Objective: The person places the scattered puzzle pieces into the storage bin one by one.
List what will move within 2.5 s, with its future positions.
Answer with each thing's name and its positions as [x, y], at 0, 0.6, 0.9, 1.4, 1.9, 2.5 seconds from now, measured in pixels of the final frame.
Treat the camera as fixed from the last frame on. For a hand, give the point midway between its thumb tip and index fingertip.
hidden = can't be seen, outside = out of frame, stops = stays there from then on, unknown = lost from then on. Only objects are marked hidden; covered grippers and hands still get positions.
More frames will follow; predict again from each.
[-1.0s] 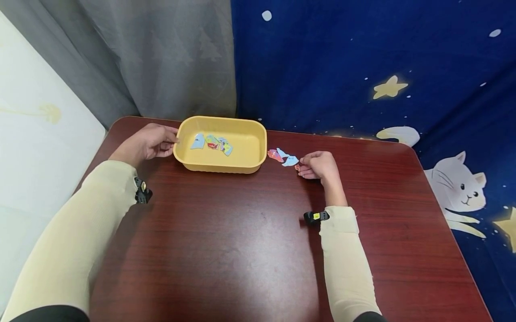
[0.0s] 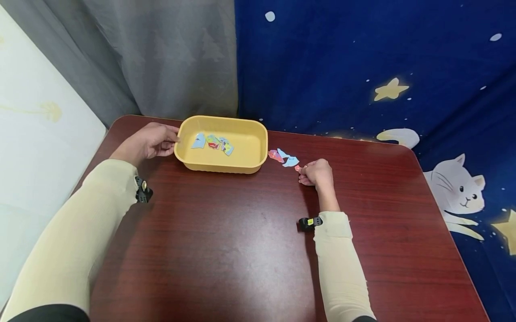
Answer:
small red-orange puzzle piece: [299, 168] [299, 169] [301, 166] [306, 144] [296, 134] [276, 126]
right hand: [297, 170] [298, 169] [300, 164] [306, 142] [298, 132] [277, 123]

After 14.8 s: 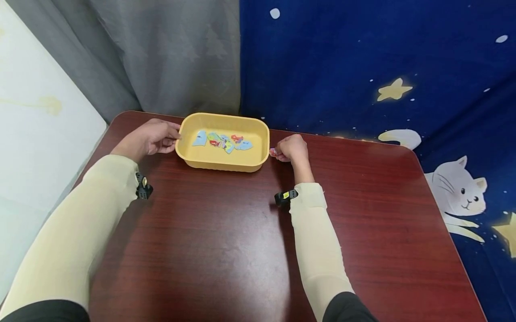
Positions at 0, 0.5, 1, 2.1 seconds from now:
pink and red puzzle piece: [273, 153] [275, 152] [275, 152] [284, 131]
right hand: [274, 150] [273, 154] [275, 157] [289, 131]

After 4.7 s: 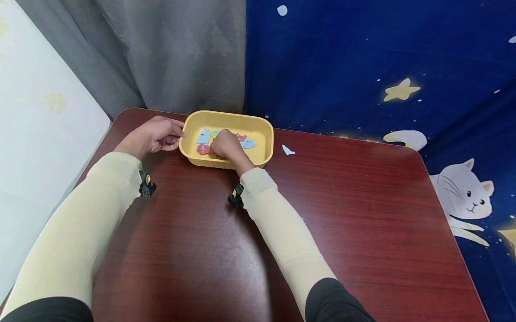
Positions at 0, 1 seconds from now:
right hand: [209, 148] [231, 135]

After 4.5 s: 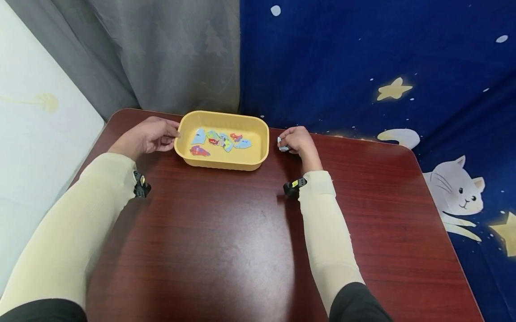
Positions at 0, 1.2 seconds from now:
small light blue triangular puzzle piece: [282, 145] [272, 123]
right hand: [275, 142] [268, 120]

